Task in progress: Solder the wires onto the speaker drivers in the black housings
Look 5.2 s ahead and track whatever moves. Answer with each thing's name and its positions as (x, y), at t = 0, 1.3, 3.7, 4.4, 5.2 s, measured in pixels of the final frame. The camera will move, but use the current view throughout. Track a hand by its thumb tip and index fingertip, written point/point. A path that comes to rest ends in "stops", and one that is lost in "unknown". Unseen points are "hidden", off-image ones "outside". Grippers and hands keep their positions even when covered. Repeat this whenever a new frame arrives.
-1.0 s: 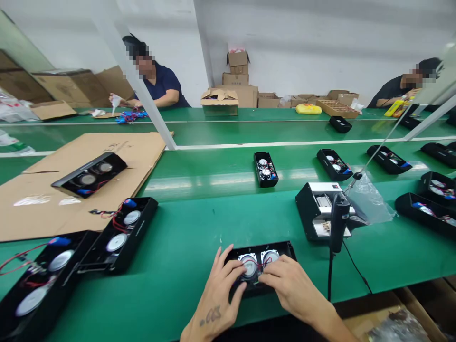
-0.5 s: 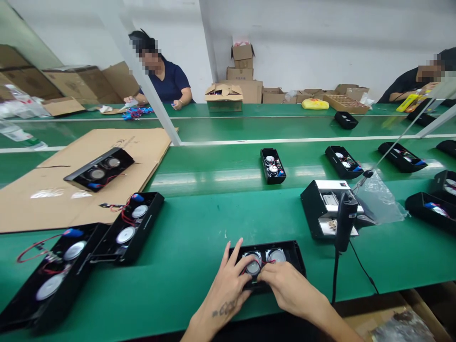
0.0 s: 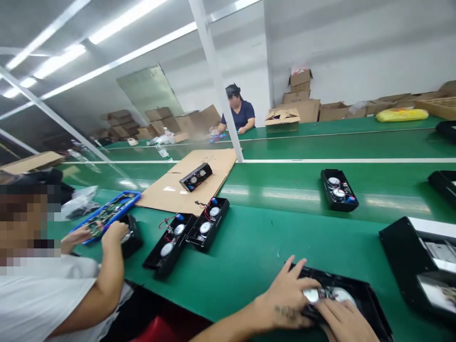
black speaker housing with two drivers: (336, 304) (329, 289) (346, 292) stops
left hand: (314, 326)/(317, 303) (312, 312)/(309, 304) (345, 321)/(340, 308) (339, 316)/(330, 302) (338, 317)/(331, 304)
right hand: (330, 320)/(308, 303) (361, 285)/(365, 268) unknown

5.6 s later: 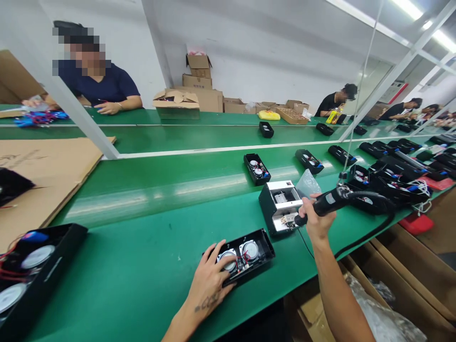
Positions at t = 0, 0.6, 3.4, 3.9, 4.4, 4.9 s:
black corded electric screwdriver: (324, 204) (311, 200) (264, 254) (263, 255) (263, 257) (264, 253)
right hand: (304, 197)/(312, 198) (293, 201)/(299, 202) (235, 261)/(243, 254) stops

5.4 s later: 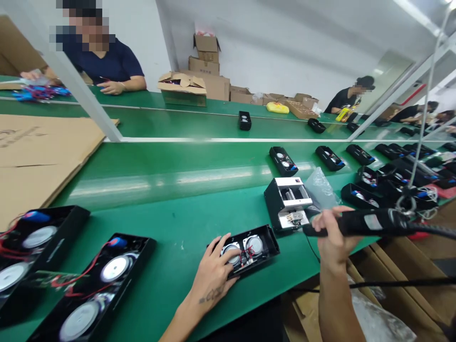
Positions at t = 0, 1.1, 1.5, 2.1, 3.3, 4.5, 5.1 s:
black corded electric screwdriver: (356, 224) (289, 260) (303, 259) (329, 256) (349, 230) (298, 258) (279, 256)
right hand: (321, 212)/(333, 213) (259, 264)/(265, 253) unknown

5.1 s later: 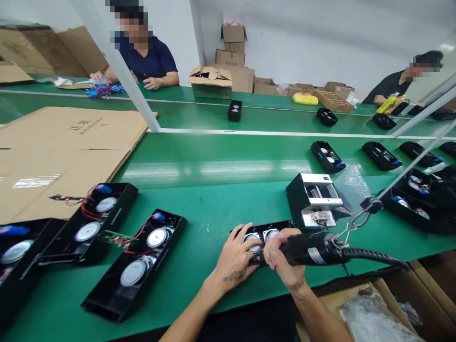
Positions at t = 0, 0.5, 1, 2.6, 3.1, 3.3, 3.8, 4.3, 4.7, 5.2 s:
black corded electric screwdriver: (306, 250) (302, 252) (298, 253) (360, 273) (357, 272) (354, 271) (357, 282) (363, 289) (382, 291) (397, 291)
left hand: (259, 265)/(259, 257) (258, 259)/(261, 256) (258, 266)/(261, 255) (249, 267)/(241, 260) (251, 268)/(243, 262) (255, 275)/(244, 270) (249, 271)/(241, 269) (281, 294)/(275, 272) (288, 290)/(283, 269) (290, 291)/(282, 251)

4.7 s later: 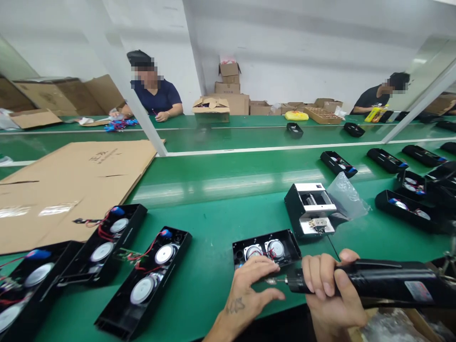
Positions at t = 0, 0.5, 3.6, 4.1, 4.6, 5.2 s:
black speaker housing with two drivers: (266, 252) (266, 252) (234, 172) stops
black corded electric screwdriver: (365, 282) (380, 279) (323, 220) stops
black speaker housing with two drivers: (147, 281) (147, 281) (147, 281) (147, 281) (191, 276) (263, 266)
left hand: (287, 293)/(282, 274) (292, 298)/(282, 258) (244, 179)/(238, 177) (111, 283)/(111, 279) (150, 294)/(161, 301) (242, 282)/(241, 279)
right hand: (341, 271)/(344, 261) (350, 267)/(353, 256) unknown

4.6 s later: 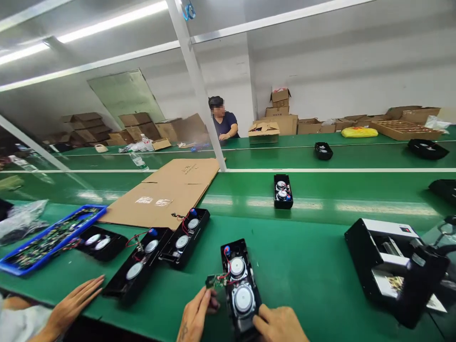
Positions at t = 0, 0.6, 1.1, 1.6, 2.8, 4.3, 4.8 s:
black speaker housing with two drivers: (241, 288) (332, 288) (337, 277) (343, 277) (363, 282) (327, 266) (341, 277)
left hand: (210, 289)/(215, 300) (292, 319)/(291, 315) (287, 291)/(302, 304) (291, 300)/(306, 308) (295, 327)/(299, 323) (313, 310)/(298, 293) (307, 327)/(302, 313)
right hand: (257, 324)/(259, 327) outside (322, 311)/(315, 312) (326, 306)/(320, 306) outside/(313, 339) (311, 306)/(304, 292) (371, 273)/(382, 255)

